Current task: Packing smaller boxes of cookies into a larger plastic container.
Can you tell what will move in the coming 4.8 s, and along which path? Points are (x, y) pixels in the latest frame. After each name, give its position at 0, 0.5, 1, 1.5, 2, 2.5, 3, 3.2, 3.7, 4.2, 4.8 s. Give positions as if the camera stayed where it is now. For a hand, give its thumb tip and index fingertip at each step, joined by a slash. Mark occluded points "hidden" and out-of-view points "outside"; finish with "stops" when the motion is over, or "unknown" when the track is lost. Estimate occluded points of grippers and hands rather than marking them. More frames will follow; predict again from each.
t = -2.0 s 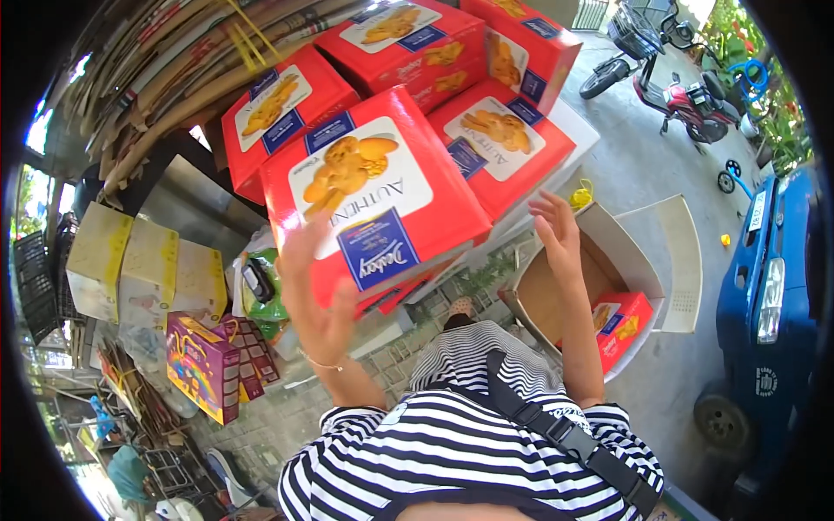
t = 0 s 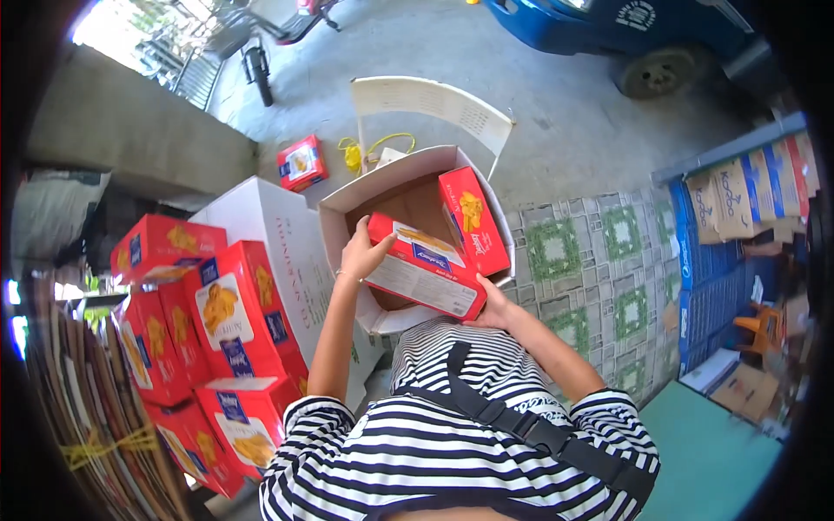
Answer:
red cookie box: (422, 267) (438, 249) (438, 244) (437, 228) (428, 232) stops
red cookie box: (254, 425) (254, 425) (254, 425) (254, 425) (254, 425) (254, 425) (254, 425) (254, 425) (254, 425) (216, 488) (255, 452)
left hand: (396, 234)/(366, 215) (459, 196)/(439, 184) (447, 290)/(439, 285) (443, 267)/(434, 251) (421, 274)/(423, 269) (353, 327)/(353, 321) (316, 422)/(320, 403) (323, 411)/(327, 393) (312, 411)/(307, 391) (314, 416)/(314, 396) (345, 466)/(337, 443)
right hand: (479, 269)/(452, 286) (482, 277)/(454, 299) (489, 274)/(459, 296) (493, 252)/(467, 273) (468, 250)/(467, 273) (392, 283)/(389, 291) (292, 393)/(276, 339) (289, 389)/(284, 338) (256, 371)/(257, 330) (275, 393)/(257, 369) (348, 362)/(338, 344)

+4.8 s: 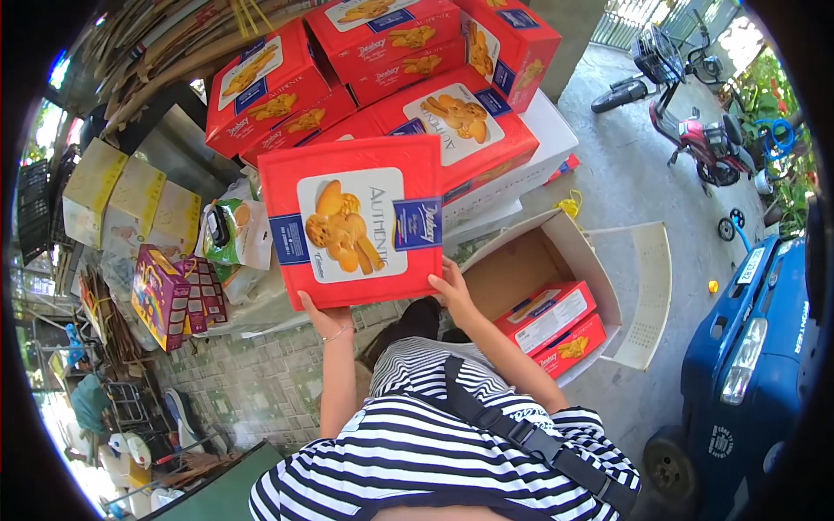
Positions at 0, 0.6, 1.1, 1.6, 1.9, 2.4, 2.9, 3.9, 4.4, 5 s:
red cookie box: (354, 221) (451, 265) (544, 304) (549, 318) (548, 318) (536, 271) (536, 264) (518, 266) (519, 270) (513, 262)
left hand: (297, 293)/(314, 271) (366, 275)/(366, 265) (497, 260)/(500, 269) (497, 299)/(489, 303) (500, 297)/(489, 284) (513, 277)/(510, 274) (518, 296)/(511, 261) (477, 295)/(502, 249) (476, 298)/(502, 249) (481, 293)/(482, 254)
right hand: (430, 275)/(435, 254) (472, 312)/(468, 295) (546, 346)/(543, 339) (548, 350)/(562, 364) (552, 354)/(574, 370) (525, 345)/(527, 339) (515, 354)/(523, 353) (510, 350)/(511, 363) (504, 354)/(511, 359) (500, 355)/(513, 361)

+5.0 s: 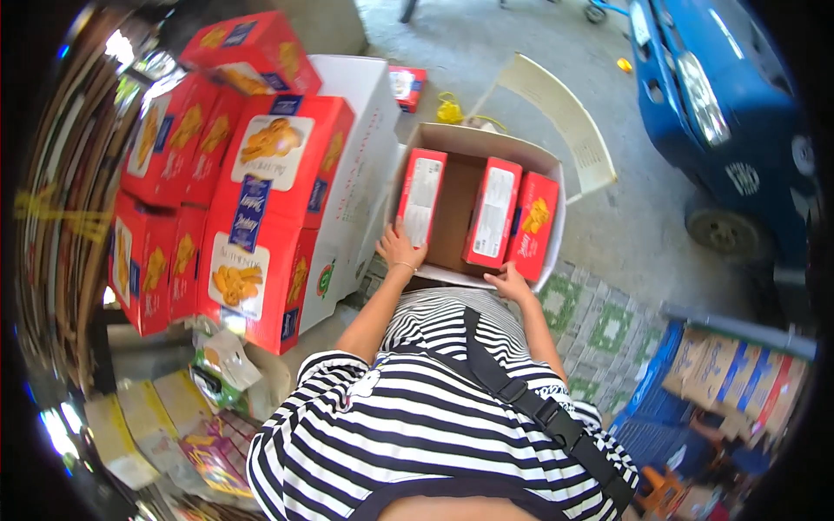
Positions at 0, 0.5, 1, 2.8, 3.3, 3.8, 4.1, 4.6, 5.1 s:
red cookie box: (250, 277) (250, 277) (242, 282) (327, 300) (419, 268) (468, 249) (459, 248) (479, 224) (440, 201)
left hand: (424, 245)/(395, 216) (301, 266)/(316, 264) (278, 316)/(309, 301) (345, 349)/(347, 332) (353, 265)/(379, 258) (391, 207)/(420, 215) (376, 208)/(386, 207) (398, 236)/(403, 236) (426, 246)/(425, 219)
right hand: (485, 276)/(502, 271) (429, 249)/(427, 230) (305, 239)/(331, 232) (398, 241)/(384, 251) (495, 192)/(480, 182) (544, 210)/(532, 200) (552, 233)/(539, 228) (587, 202)/(566, 189) (469, 220)/(476, 201)

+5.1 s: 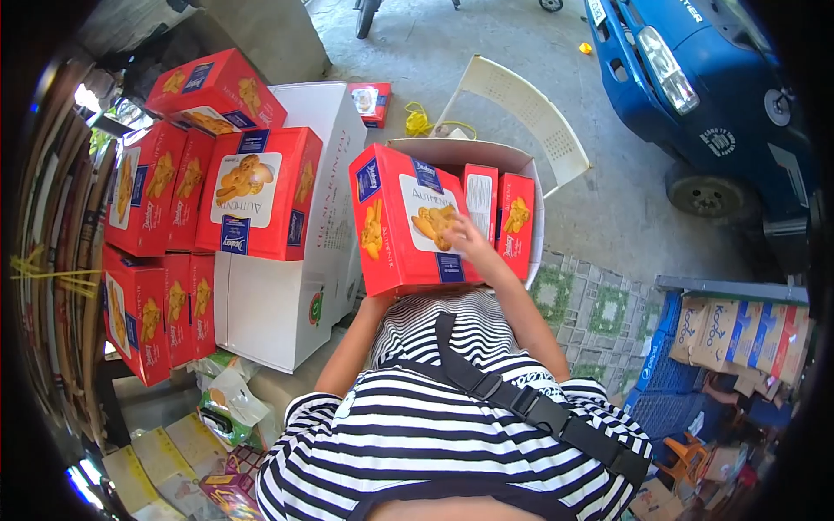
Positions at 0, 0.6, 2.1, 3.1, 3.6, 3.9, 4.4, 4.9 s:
red cookie box: (516, 224) (516, 224) (515, 222) (539, 224) (527, 212) (484, 224) (464, 215) (465, 217)
red cookie box: (414, 221) (416, 217) (423, 239) stops
left hand: (411, 263)/(406, 236) (397, 243)/(397, 219) (437, 280)/(431, 262) (451, 290)/(453, 271) (443, 252)/(456, 254) (379, 231)/(403, 234) (390, 243)/(393, 230) (421, 265)/(427, 255)
right hand: (448, 232)/(454, 211) (447, 241)/(442, 225) (491, 247)/(522, 229) (527, 258)/(554, 245) (562, 287)/(574, 276) (514, 294)/(521, 286) (508, 272)/(494, 262) (525, 298)/(530, 256)

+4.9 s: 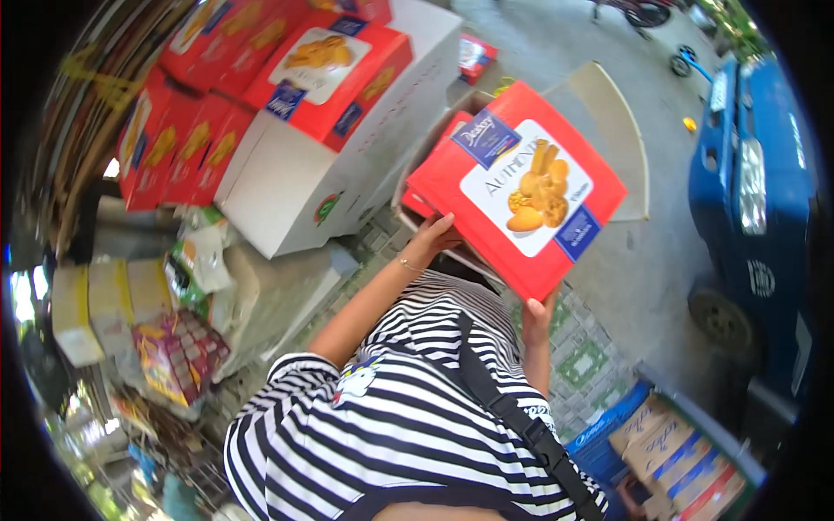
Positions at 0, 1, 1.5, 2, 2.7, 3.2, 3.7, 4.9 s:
red cookie box: (519, 190) (259, 183) (261, 182) (260, 184) stops
red cookie box: (519, 206) (519, 206) (519, 206) (519, 206) (519, 206) (519, 206) (520, 204) (547, 236)
left hand: (449, 216)/(458, 211) (285, 248)/(322, 240) (307, 229)/(334, 234) (318, 234)/(336, 237) (342, 208)/(356, 208) (487, 252)/(489, 254) (445, 233)/(445, 223) (445, 244)/(445, 231)
right hand: (531, 301)/(554, 265) (336, 185)/(348, 165) (310, 203)/(342, 181) (305, 205)/(337, 182) (389, 195)/(398, 192) (488, 233)/(536, 233) (482, 223)/(537, 206) (563, 302)/(602, 282)

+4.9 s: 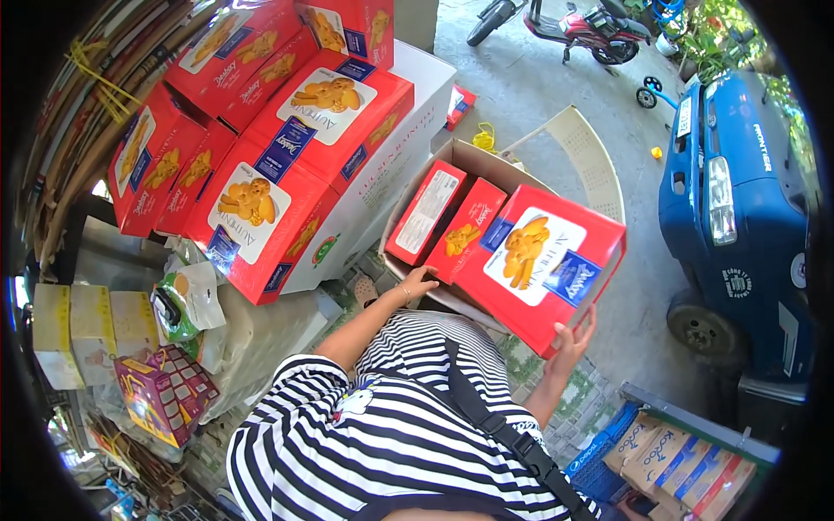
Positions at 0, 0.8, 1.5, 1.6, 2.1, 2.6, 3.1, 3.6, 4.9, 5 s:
red cookie box: (541, 267) (389, 200) (259, 211) (260, 209) (265, 196) (257, 197) (248, 189) stops
red cookie box: (465, 232) (465, 232) (465, 232) (465, 232) (465, 232) (465, 232) (465, 232) (475, 224) (512, 214) (513, 194)
left hand: (436, 284)/(436, 271) (324, 259)/(347, 243) (240, 290)/(271, 261) (241, 293)/(271, 257) (235, 295)/(283, 236) (240, 280)/(295, 244) (266, 254)/(319, 205) (468, 277)/(446, 243) (458, 255)/(456, 255) (458, 246)/(451, 238)
right hand: (559, 325)/(591, 304) (494, 277)/(483, 231) (338, 195)/(337, 192) (339, 201)/(339, 196) (360, 194)/(366, 181) (414, 218)/(433, 214) (466, 263)/(483, 266) (496, 271)/(506, 271) (537, 276)/(548, 261) (544, 268)/(551, 246)

